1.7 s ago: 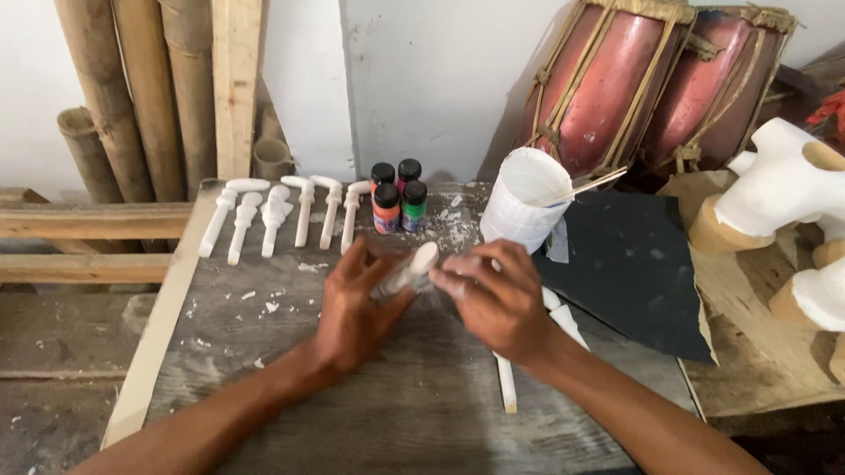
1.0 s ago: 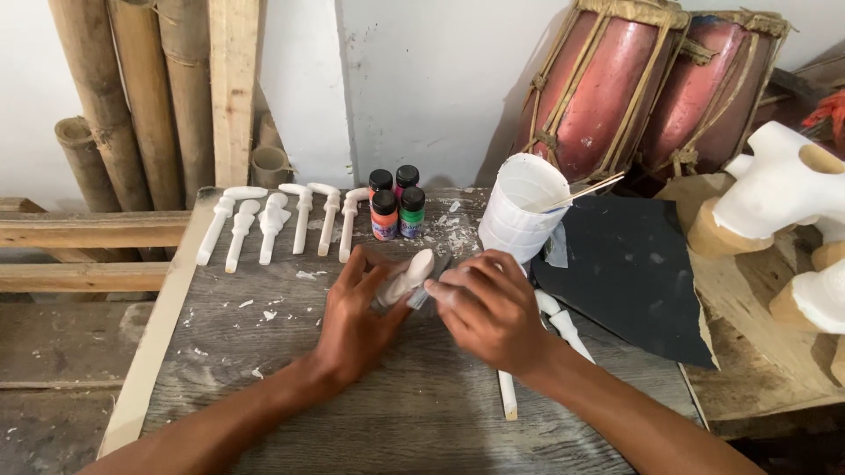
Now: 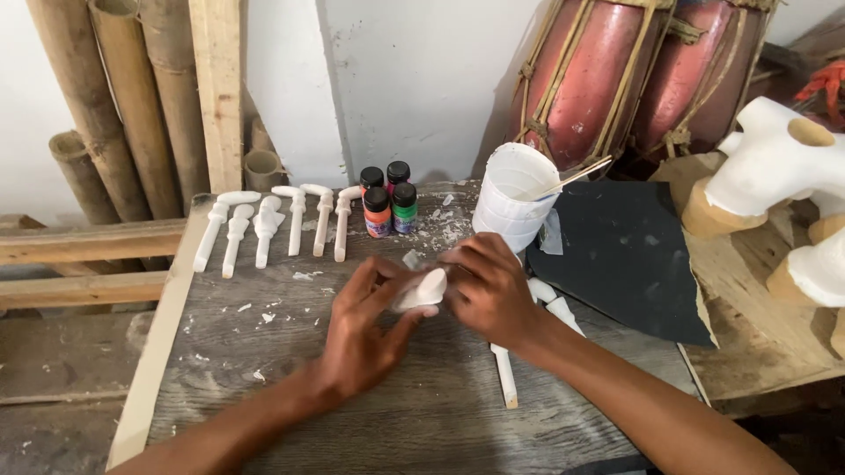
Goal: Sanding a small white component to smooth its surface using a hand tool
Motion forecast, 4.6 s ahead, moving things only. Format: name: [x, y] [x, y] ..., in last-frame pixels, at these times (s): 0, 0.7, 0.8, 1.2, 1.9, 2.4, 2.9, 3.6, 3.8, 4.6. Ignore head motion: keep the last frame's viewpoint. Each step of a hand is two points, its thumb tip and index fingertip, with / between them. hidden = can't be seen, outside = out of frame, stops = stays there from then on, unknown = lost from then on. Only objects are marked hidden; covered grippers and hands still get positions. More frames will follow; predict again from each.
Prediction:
small white carved puppet arm piece: [424, 292] [388, 273] [387, 273] [393, 273] [402, 279] [415, 319] [414, 337] [389, 321] [390, 318] [406, 318]
folded grey sandpaper strip: [446, 268] [443, 270] [439, 266] [431, 272] [440, 270] [426, 295] [431, 289] [455, 277] [451, 280] [453, 297]
left hand: [432, 308]/[425, 267] [371, 272]/[392, 246] [379, 271]/[388, 248] [399, 281]/[398, 263] [406, 284]/[403, 261] [415, 286]/[435, 275] [418, 289]/[434, 296] [419, 286]/[433, 284] [425, 293]/[432, 281] [403, 323]/[416, 279]
right hand: [437, 274]/[443, 277] [435, 272]/[435, 269] [433, 273]/[436, 268] [439, 275]/[433, 269] [442, 276]/[438, 268] [431, 303]/[429, 294] [434, 297]/[437, 288] [457, 284]/[462, 268] [454, 282]/[462, 280] [426, 305]/[430, 295]

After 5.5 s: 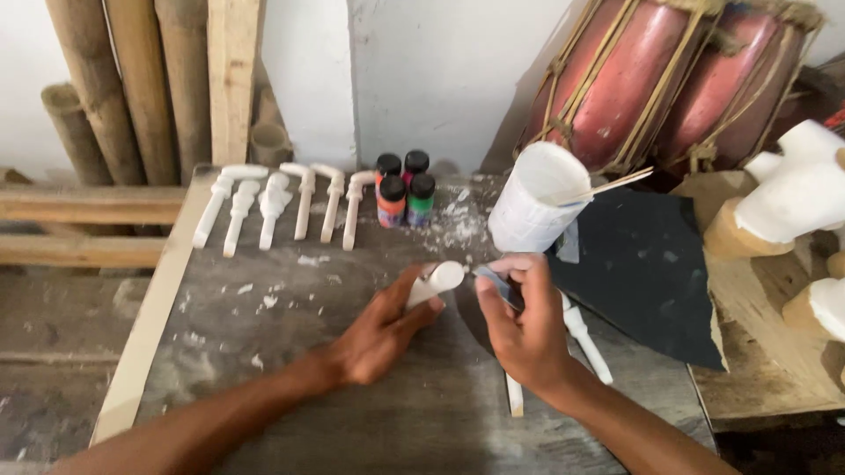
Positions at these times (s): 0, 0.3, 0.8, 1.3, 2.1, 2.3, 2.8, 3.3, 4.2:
folded grey sandpaper strip: [492, 280] [473, 289] [461, 280] [469, 275] [448, 295] [446, 289] [450, 300] [463, 264] [453, 282]
left hand: [438, 299]/[449, 279] [441, 305]/[455, 283] [439, 296]/[450, 282] [441, 299]/[448, 270] [426, 280]/[441, 272] [423, 279]/[436, 262] [429, 285]/[432, 266] [433, 289]/[439, 286] [440, 301]/[443, 291]
right hand: [483, 284]/[492, 273] [463, 287]/[469, 287] [454, 281]/[456, 276] [469, 276]/[455, 260] [444, 298]/[451, 297] [443, 302]/[448, 296] [445, 309]/[448, 305] [474, 279]/[474, 300] [455, 293]/[481, 323]

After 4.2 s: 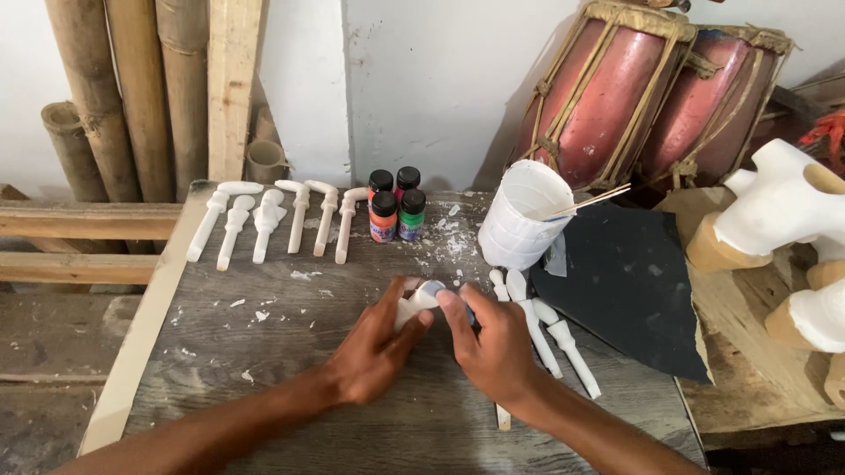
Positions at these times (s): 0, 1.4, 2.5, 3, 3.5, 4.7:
folded grey sandpaper strip: [441, 292] [480, 260] [427, 298] [427, 301] [431, 308] [494, 273]
left hand: [429, 310]/[432, 301] [408, 312]/[429, 273] [429, 320]/[428, 276] [431, 323]/[427, 279] [426, 324]/[430, 281] [425, 304]/[424, 282]
right hand: [443, 301]/[469, 331] [488, 274]/[480, 268] [438, 305]/[446, 319] [434, 312]/[446, 323] [434, 317]/[450, 330] [502, 284]/[480, 292]

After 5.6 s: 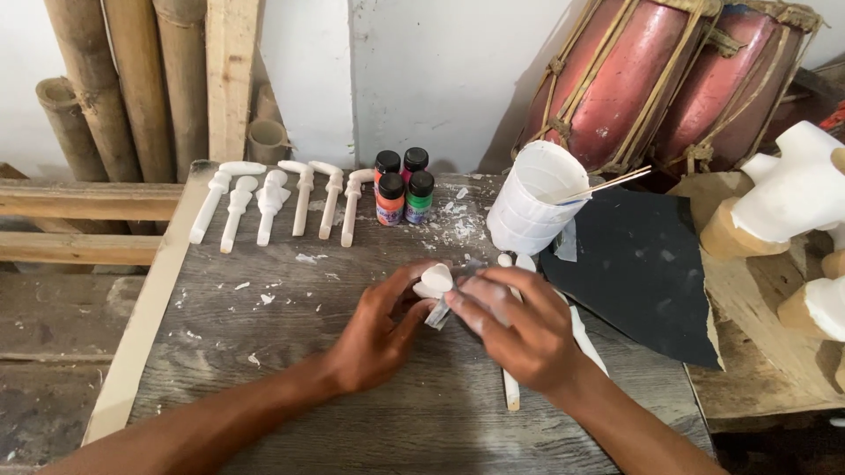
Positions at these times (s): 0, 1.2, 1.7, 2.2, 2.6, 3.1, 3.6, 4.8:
folded grey sandpaper strip: [442, 309] [454, 298] [449, 293] [444, 297] [439, 297] [447, 288] [467, 274] [446, 315]
left hand: [435, 305]/[445, 269] [437, 299]/[441, 258] [438, 297]/[438, 254] [438, 300]/[438, 255] [437, 300]/[436, 256] [435, 296]/[434, 251] [442, 297]/[425, 259] [441, 304]/[434, 272]
right hand: [449, 302]/[455, 297] [477, 289]/[463, 289] [476, 281]/[470, 287] [462, 289]/[457, 292] [459, 293]/[457, 298] [472, 287]/[467, 288] [469, 272]/[469, 280] [446, 308]/[447, 321]

